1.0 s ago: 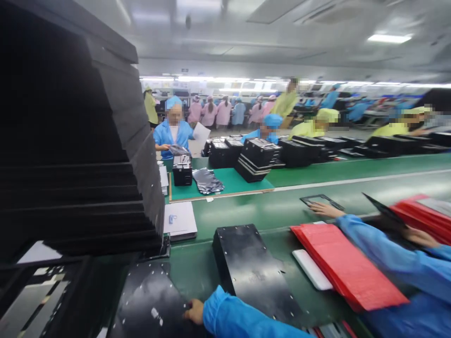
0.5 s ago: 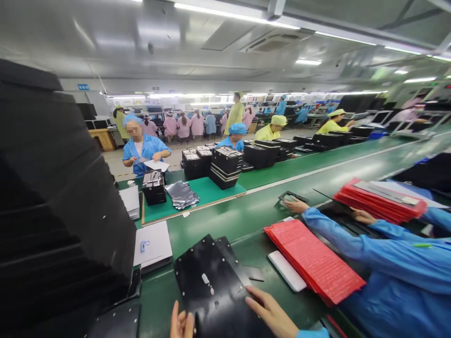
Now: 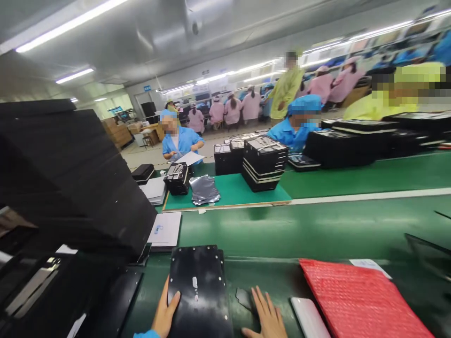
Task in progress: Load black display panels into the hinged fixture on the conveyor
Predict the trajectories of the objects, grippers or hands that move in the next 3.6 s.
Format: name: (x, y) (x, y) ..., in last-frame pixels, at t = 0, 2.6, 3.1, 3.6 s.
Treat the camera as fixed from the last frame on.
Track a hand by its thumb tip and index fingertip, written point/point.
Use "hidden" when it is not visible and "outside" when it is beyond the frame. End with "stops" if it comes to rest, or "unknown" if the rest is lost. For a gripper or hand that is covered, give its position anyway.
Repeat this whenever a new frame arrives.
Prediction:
black fixture plate with white label: (197, 291) hidden hidden (160, 302)
black display panel: hidden (202, 277) (196, 283) (188, 292)
right hand: (247, 326)/(245, 296) (218, 314)/(219, 283) unknown

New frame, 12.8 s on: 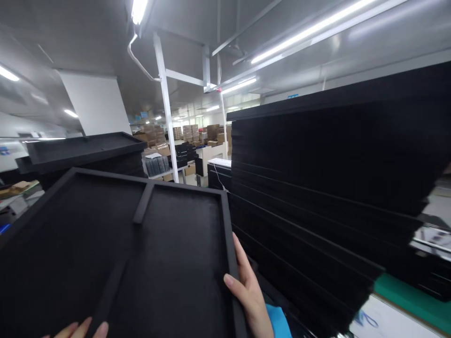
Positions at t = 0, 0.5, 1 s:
black display panel: hidden (162, 239) (191, 235)
black foam tray: (130, 258) (82, 130) (103, 148)

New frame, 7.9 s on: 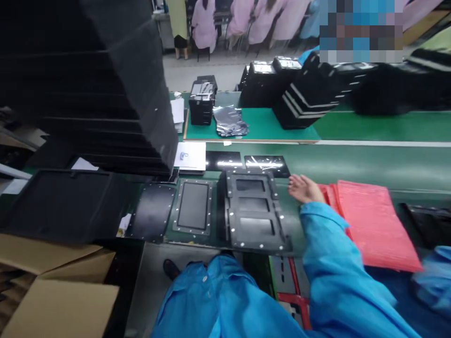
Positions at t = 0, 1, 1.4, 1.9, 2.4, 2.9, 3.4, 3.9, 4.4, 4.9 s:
black fixture plate with white label: (193, 206) (193, 206) (193, 206) (193, 206) (193, 206) (193, 206) (193, 204) (200, 203) (198, 209) (265, 210)
black display panel: (266, 166) (282, 209) (258, 207) (255, 208) (252, 208) (260, 212) (253, 205) stops
right hand: (297, 176)/(294, 177) (292, 190)/(289, 194) (273, 193)/(270, 195) (280, 240)/(283, 221) (268, 176)/(264, 174) (260, 183)/(250, 183) (254, 193)/(244, 186) (259, 256)/(248, 239) (267, 248)/(251, 236) (286, 210)/(263, 209)

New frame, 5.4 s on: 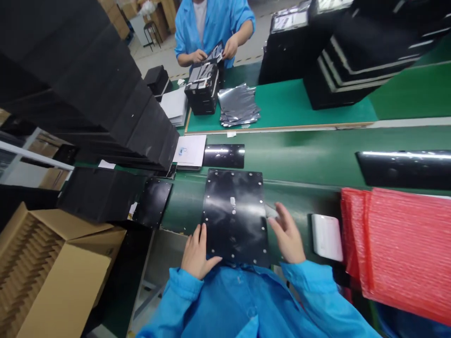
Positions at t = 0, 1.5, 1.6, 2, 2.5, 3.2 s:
plain black fixture cover plate: (153, 202) (224, 209) (227, 206) (238, 207) (208, 197) hidden
small gray pry tool: (271, 212) (262, 208) (263, 208) (265, 209) (263, 207) hidden
left hand: (215, 256)/(203, 225) (203, 192)/(197, 183) (208, 192)/(199, 180) (219, 193)/(206, 179) (203, 216)/(201, 184) (213, 204)/(204, 189)
right hand: (266, 216)/(270, 202) (260, 213)/(268, 203) (266, 212)/(272, 204) (273, 216)/(266, 208) (260, 205)/(261, 196) (268, 195)/(248, 194)

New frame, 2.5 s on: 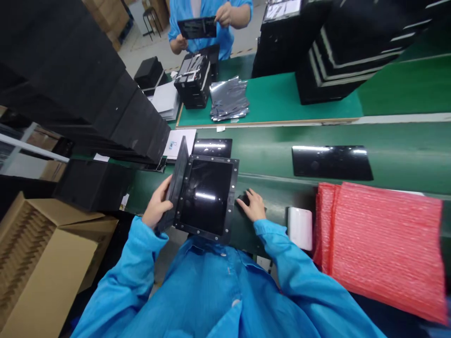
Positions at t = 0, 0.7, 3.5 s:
black display panel: (206, 196) (204, 192) (46, 183)
black display panel: (212, 147) (212, 147) (227, 193)
left hand: (174, 203)/(177, 175) (193, 195)/(188, 180) (108, 153)/(111, 162)
right hand: (240, 197)/(242, 189) (238, 185)/(224, 185) (215, 158)/(215, 161)

